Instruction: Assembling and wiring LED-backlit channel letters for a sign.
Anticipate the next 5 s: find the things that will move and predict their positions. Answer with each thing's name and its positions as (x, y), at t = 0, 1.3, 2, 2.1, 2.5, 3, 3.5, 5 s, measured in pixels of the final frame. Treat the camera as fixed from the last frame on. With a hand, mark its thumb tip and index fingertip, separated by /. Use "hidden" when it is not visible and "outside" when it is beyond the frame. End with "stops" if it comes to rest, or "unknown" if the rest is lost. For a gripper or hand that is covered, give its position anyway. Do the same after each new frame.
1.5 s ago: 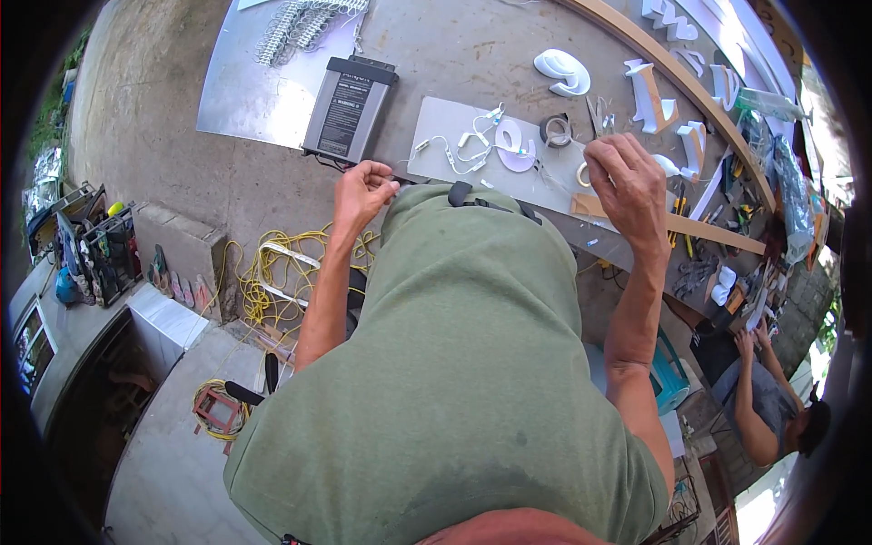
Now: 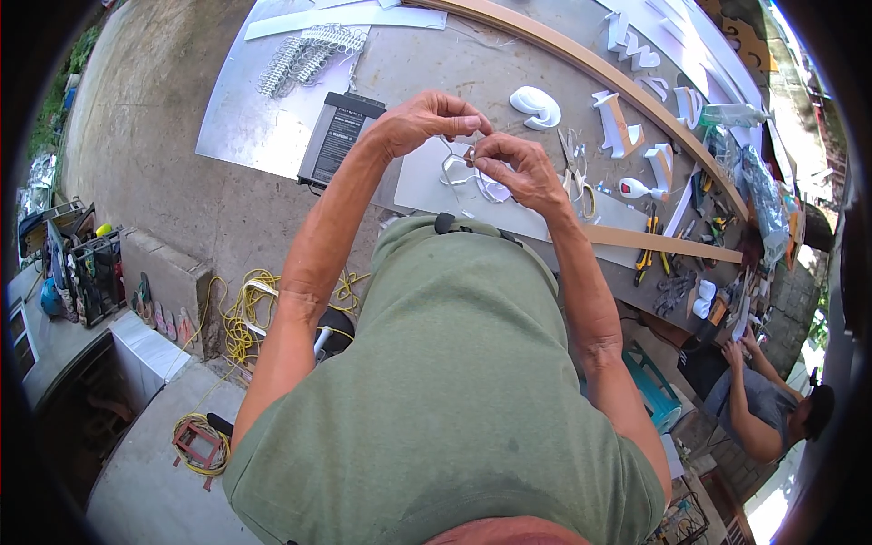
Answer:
white LED module string: (455, 166) (457, 168) (464, 176) (468, 178) (467, 179) (462, 188) (490, 178) (489, 165)
left hand: (476, 129)/(479, 137) (477, 143)/(479, 142) (483, 146)/(488, 146) (484, 147)/(492, 146) (478, 151)/(493, 149) (491, 163)/(500, 164) (506, 170)/(504, 169) (518, 172)/(511, 169)
right hand: (477, 168)/(476, 162) (487, 171)/(488, 164) (515, 199)/(517, 192) (516, 190)/(519, 182) (517, 187)/(519, 181) (517, 183)/(518, 177) (519, 182)/(524, 175) (538, 193)/(541, 184)

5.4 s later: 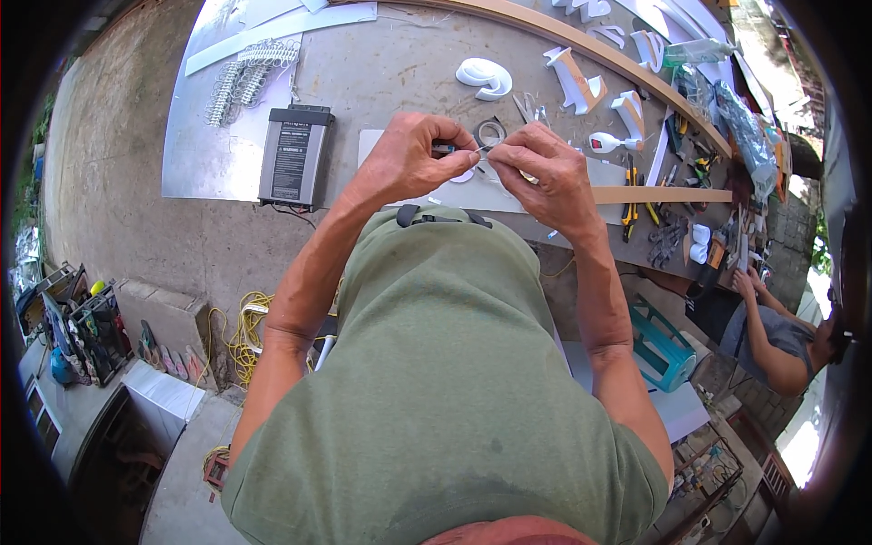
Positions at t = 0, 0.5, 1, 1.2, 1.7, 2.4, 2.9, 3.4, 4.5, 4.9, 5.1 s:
short pale lead wire: hidden hidden hidden hidden hidden (482, 195) (467, 197) (460, 204) (468, 238) stops
right hand: (497, 168)/(495, 157) (492, 175)/(487, 166) (491, 178)/(485, 168) (488, 172)/(489, 165) (489, 173)/(497, 168) (498, 162)/(503, 160) (489, 163)/(496, 163) (505, 164)/(506, 149) (492, 174)/(490, 167) (489, 182)/(492, 168) (491, 186)/(491, 173)

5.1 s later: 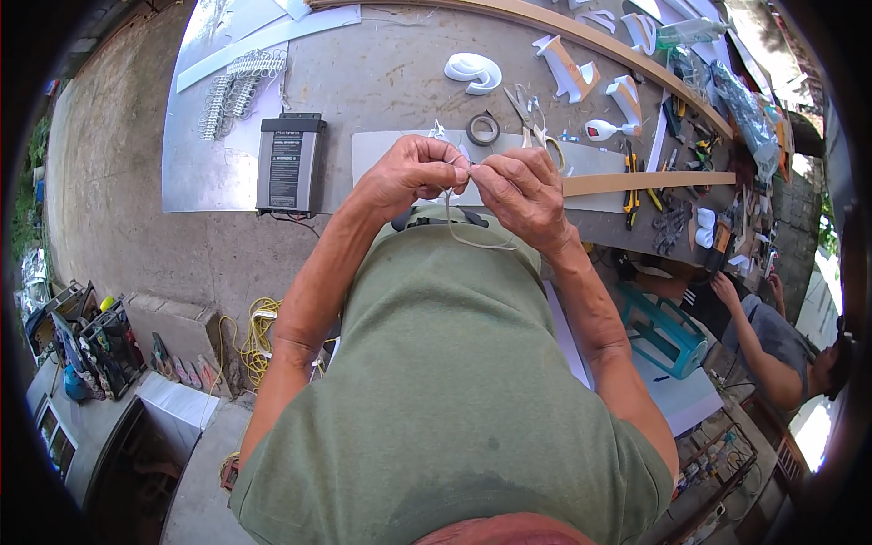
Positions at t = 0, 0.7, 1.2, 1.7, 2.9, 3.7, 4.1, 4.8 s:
white LED module string: (440, 138) (417, 122) (437, 158) (439, 158) (437, 143) (441, 138) (447, 137) (442, 151)
short pale lead wire: (458, 238) (451, 221) (449, 222) (455, 225) (448, 223) (446, 219) (451, 234) (449, 236)
right hand: (483, 182)/(481, 169) (483, 170)/(483, 167) (484, 182)/(480, 166) (483, 169)/(477, 177) (486, 179)/(488, 158) (480, 180)/(482, 182) (489, 172)/(493, 155) (479, 179)/(482, 172)

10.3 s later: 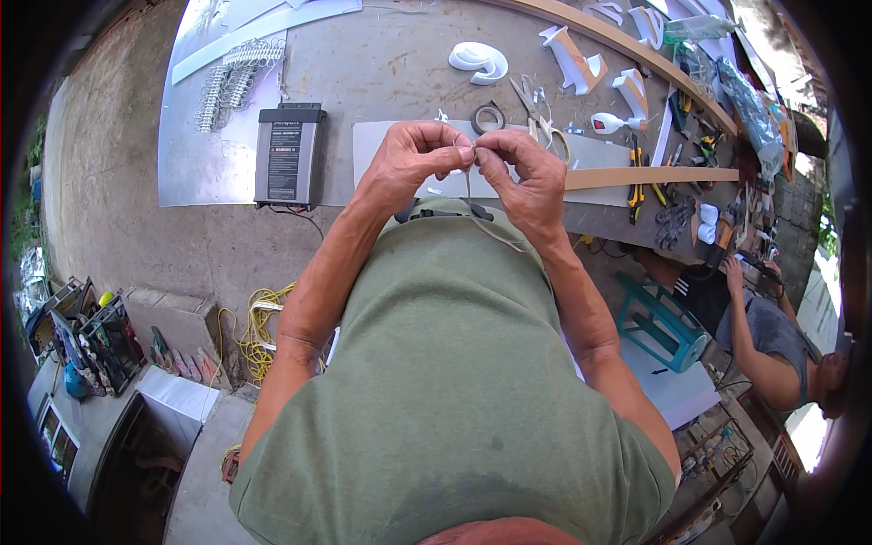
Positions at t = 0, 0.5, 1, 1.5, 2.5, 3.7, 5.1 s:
white LED module string: (444, 136) (443, 133) (445, 126) (443, 125) (444, 130) (410, 150) (418, 105)
short pale lead wire: (478, 223) (476, 221) (468, 201) hidden hidden (441, 54) (441, 86)
left hand: (466, 155)/(468, 155) (462, 147)/(464, 146) (459, 144)/(463, 148) (464, 149)/(461, 149) (458, 147)/(454, 145) (392, 100)/(389, 99) (432, 164)/(445, 154)
right hand: (481, 156)/(481, 144) (476, 158)/(474, 138) (466, 156)/(467, 133) (475, 154)/(474, 140) unknown

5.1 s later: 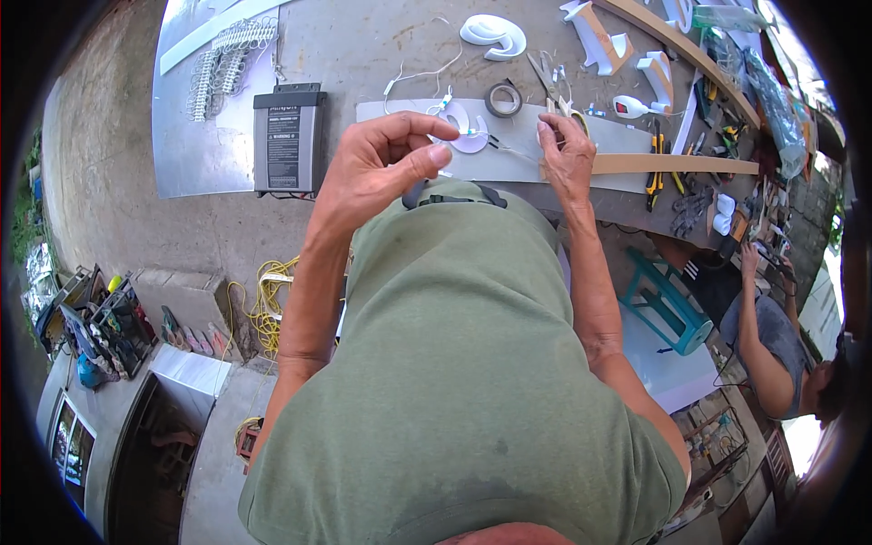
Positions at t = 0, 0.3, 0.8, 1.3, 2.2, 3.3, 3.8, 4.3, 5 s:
roll of black electrical tape: (503, 99) (504, 99) (524, 142) (502, 141) (488, 170) (461, 195) (470, 205) (465, 216) (434, 198)
left hand: (445, 164)/(459, 148) (457, 107)/(463, 101) (494, 121)/(505, 118) (487, 156)/(479, 130) (482, 189)/(460, 184) (465, 220)/(456, 162) (474, 235)/(499, 162) (471, 232)/(504, 163) (446, 210)/(474, 133)
right hand: (540, 123)/(542, 116) (506, 98)/(522, 99) (514, 124)/(510, 109) (539, 127)/(514, 125) (512, 165)/(519, 163) (519, 152)/(522, 152) (506, 134)/(506, 152) (546, 121)/(536, 134) (545, 124)/(566, 117)

